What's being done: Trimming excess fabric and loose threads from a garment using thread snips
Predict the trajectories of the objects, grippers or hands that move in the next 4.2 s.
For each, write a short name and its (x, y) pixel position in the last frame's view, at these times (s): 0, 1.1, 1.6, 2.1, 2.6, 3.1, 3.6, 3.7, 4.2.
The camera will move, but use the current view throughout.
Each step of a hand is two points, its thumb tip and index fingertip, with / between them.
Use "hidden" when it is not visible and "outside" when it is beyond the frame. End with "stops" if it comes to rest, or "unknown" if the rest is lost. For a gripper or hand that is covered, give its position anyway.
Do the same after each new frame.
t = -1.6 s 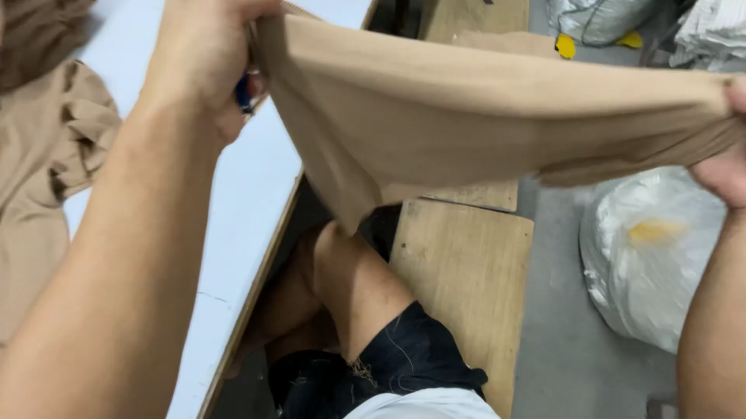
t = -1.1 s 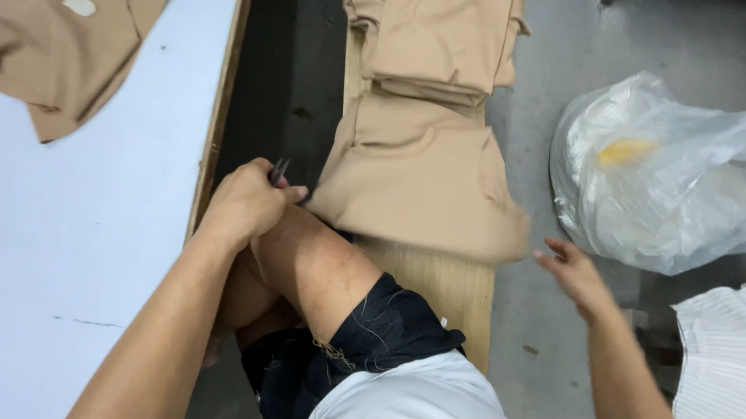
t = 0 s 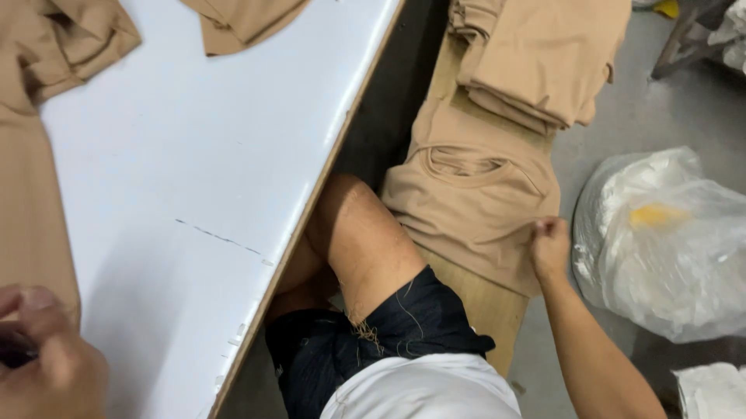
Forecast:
folded tan shirt: (472, 198) (542, 197) (618, 184) (618, 146) (489, 182) (482, 190) stops
tan T-shirt: (26, 151) hidden hidden hidden hidden outside (127, 274) (140, 259) (104, 269)
blue thread snips: (14, 347) (435, 146) (428, 76) (426, 11) (420, 107) (180, 207) outside outside outside
left hand: (29, 302)/(42, 302) (439, 150)/(431, 146) (493, 66)/(460, 36) (457, 47)/(439, 23) (422, 116)/(413, 109) (77, 286)/(64, 280) outside outside outside
right hand: (541, 223)/(541, 223) (689, 271)/(678, 271) unknown

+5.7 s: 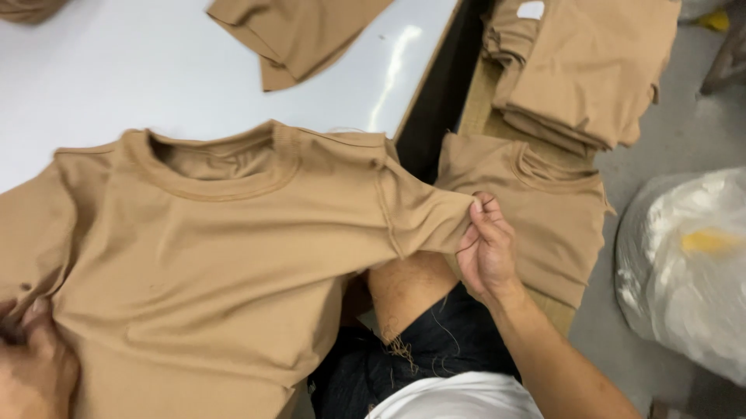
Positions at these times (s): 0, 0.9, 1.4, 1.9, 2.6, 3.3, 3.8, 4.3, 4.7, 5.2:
tan T-shirt: (204, 279) (108, 305) (101, 289) (109, 300) (40, 346) (74, 324) (55, 318) (42, 316) (58, 320) (52, 326)
blue thread snips: hidden (126, 240) (134, 228) (124, 227) (136, 251) (149, 235) (141, 233) (141, 240) (164, 242) (174, 251)
tan sleeve piece with sticker: (303, 29) (303, 29) (303, 29) (303, 29) (303, 29) outside (295, 36) (268, 107) (232, 172) (264, 192)
left hand: (37, 301)/(10, 308) (144, 234)/(111, 219) (141, 228)/(115, 209) (137, 228)/(113, 211) (172, 227)/(176, 226) (173, 226)/(184, 228) (165, 227)/(176, 228) (173, 228)/(183, 228) (193, 233)/(208, 227) (187, 261)/(196, 268)
right hand: (480, 202)/(477, 202) (268, 176)/(260, 136) (306, 68)/(293, 49) (226, 151)/(234, 139) (175, 206)/(100, 162) (310, 31)/(315, 25) (308, 21)/(308, 30) (280, 83)/(282, 89) (231, 236)/(223, 225) (259, 174)/(269, 135)

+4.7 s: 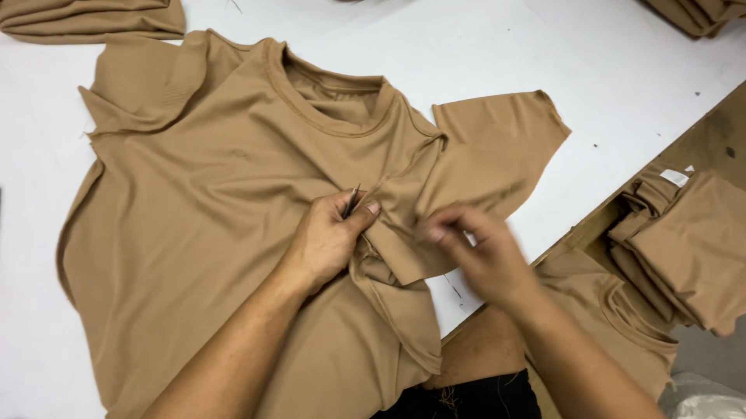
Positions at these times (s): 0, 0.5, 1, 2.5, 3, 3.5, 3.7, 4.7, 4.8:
tan T-shirt: (245, 221) (250, 225) (252, 223) (244, 237) (263, 252) (249, 232) (250, 217) (247, 210) (241, 211)
blue thread snips: (351, 205) (365, 218) (405, 249) (426, 248) (431, 251) (414, 255) (391, 240) (357, 202) (354, 203)
tan sleeve piece with sticker: (460, 186) (452, 211) (381, 100) (246, 148) (271, 194) (305, 174) (431, 74) (568, 70) (553, 48)
left hand: (382, 211)/(386, 212) (370, 232)/(372, 241) (400, 266)/(392, 247) (413, 257)/(411, 237) (426, 265)/(425, 234) (413, 270)/(413, 236) (392, 257)/(392, 229) (363, 212)/(353, 219) (362, 212)/(360, 213)
right hand: (425, 233)/(421, 221) (467, 197)/(481, 170) (418, 29)/(418, 39) (211, 157)/(223, 58) (307, 200)/(281, 128) (324, 142)/(328, 138) (453, 64)/(453, 60) (594, 52)/(623, 29) (596, 41)/(632, 1)

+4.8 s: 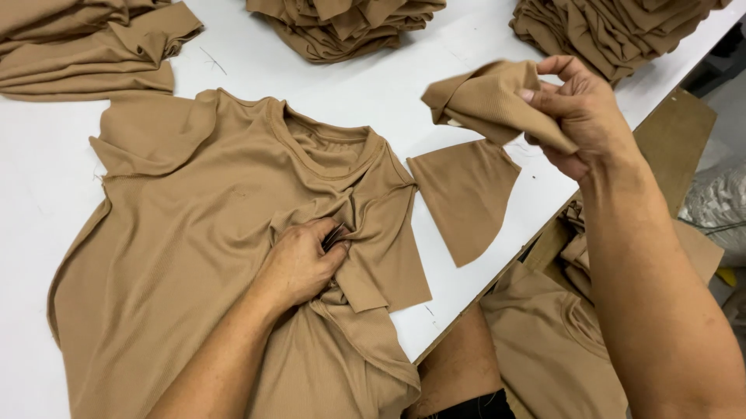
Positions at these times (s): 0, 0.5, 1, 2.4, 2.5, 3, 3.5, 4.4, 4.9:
blue thread snips: (335, 236) (338, 233) (335, 231) (344, 282) (338, 286) (307, 243) (325, 255) (157, 215) (138, 215)
tan sleeve piece with sticker: (490, 102) (470, 167) (478, 173) (399, 236) (398, 254) (415, 248) (362, 277) (232, 313) (246, 289)
left hand: (343, 244)/(340, 246) (347, 243)/(346, 236) (347, 242)/(344, 235) (359, 242)/(364, 240) (346, 248)/(355, 244) (346, 209)/(335, 207) (358, 203)/(362, 222) (198, 251)/(192, 239) (176, 254)/(165, 234)
right hand: (520, 97)/(542, 68) (506, 150)/(511, 111) (448, 147)/(449, 138) (420, 248)/(401, 204) (399, 258)/(383, 221) (493, 246)/(487, 236) (439, 288)/(424, 228) (291, 280)/(293, 237) (312, 247)/(312, 220)

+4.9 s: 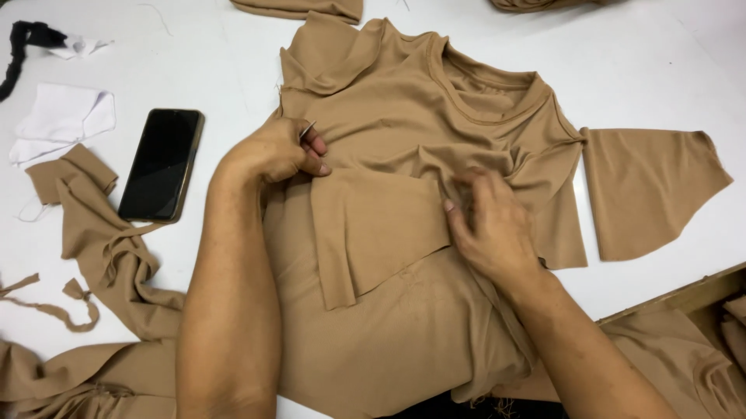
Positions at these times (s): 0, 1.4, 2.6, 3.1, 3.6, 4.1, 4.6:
tan T-shirt: (396, 157) (387, 196) (400, 205) (397, 198) (446, 160) (590, 169) (407, 204)
blue thread snips: (307, 134) (293, 131) (314, 128) (294, 122) (518, 225) (456, 187) (391, 147)
tan sleeve piece with sticker: (373, 227) (642, 175) (701, 144) stops
plain tan sleeve piece: (647, 186) (726, 137) (733, 99) (721, 88) stops
left hand: (326, 177)/(320, 157) (325, 149)/(311, 153) (338, 142)/(322, 160) (328, 137)/(303, 147) (539, 243)/(513, 211) unknown
right hand: (450, 207)/(458, 180) (634, 183)/(660, 150) (673, 152)/(692, 126) (591, 202)/(594, 198) (572, 161)/(581, 132) (625, 165)/(629, 152) (524, 168)/(517, 147)

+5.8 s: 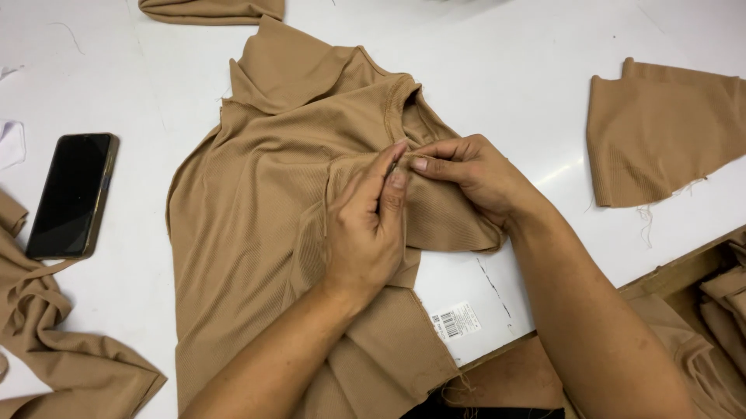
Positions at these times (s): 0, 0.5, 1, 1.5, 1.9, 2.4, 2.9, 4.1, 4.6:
blue thread snips: (389, 175) (406, 189) (405, 192) (407, 193) (408, 191) (407, 190) (409, 186) (390, 185) (371, 174)
left hand: (399, 173)/(405, 143) (418, 196)/(400, 155) (421, 196)/(401, 156) (422, 198)/(402, 158) (420, 196)/(401, 156) (420, 196)/(399, 156) (421, 195)/(400, 152) (409, 187)/(396, 142) (382, 173)/(376, 142)
right hand: (409, 164)/(398, 158) (428, 168)/(403, 160) (436, 168)/(408, 162) (435, 169)/(407, 162) (434, 168)/(406, 161) (434, 169)/(406, 161) (423, 179)/(406, 189) (412, 183)/(399, 157) (420, 158)/(416, 158)

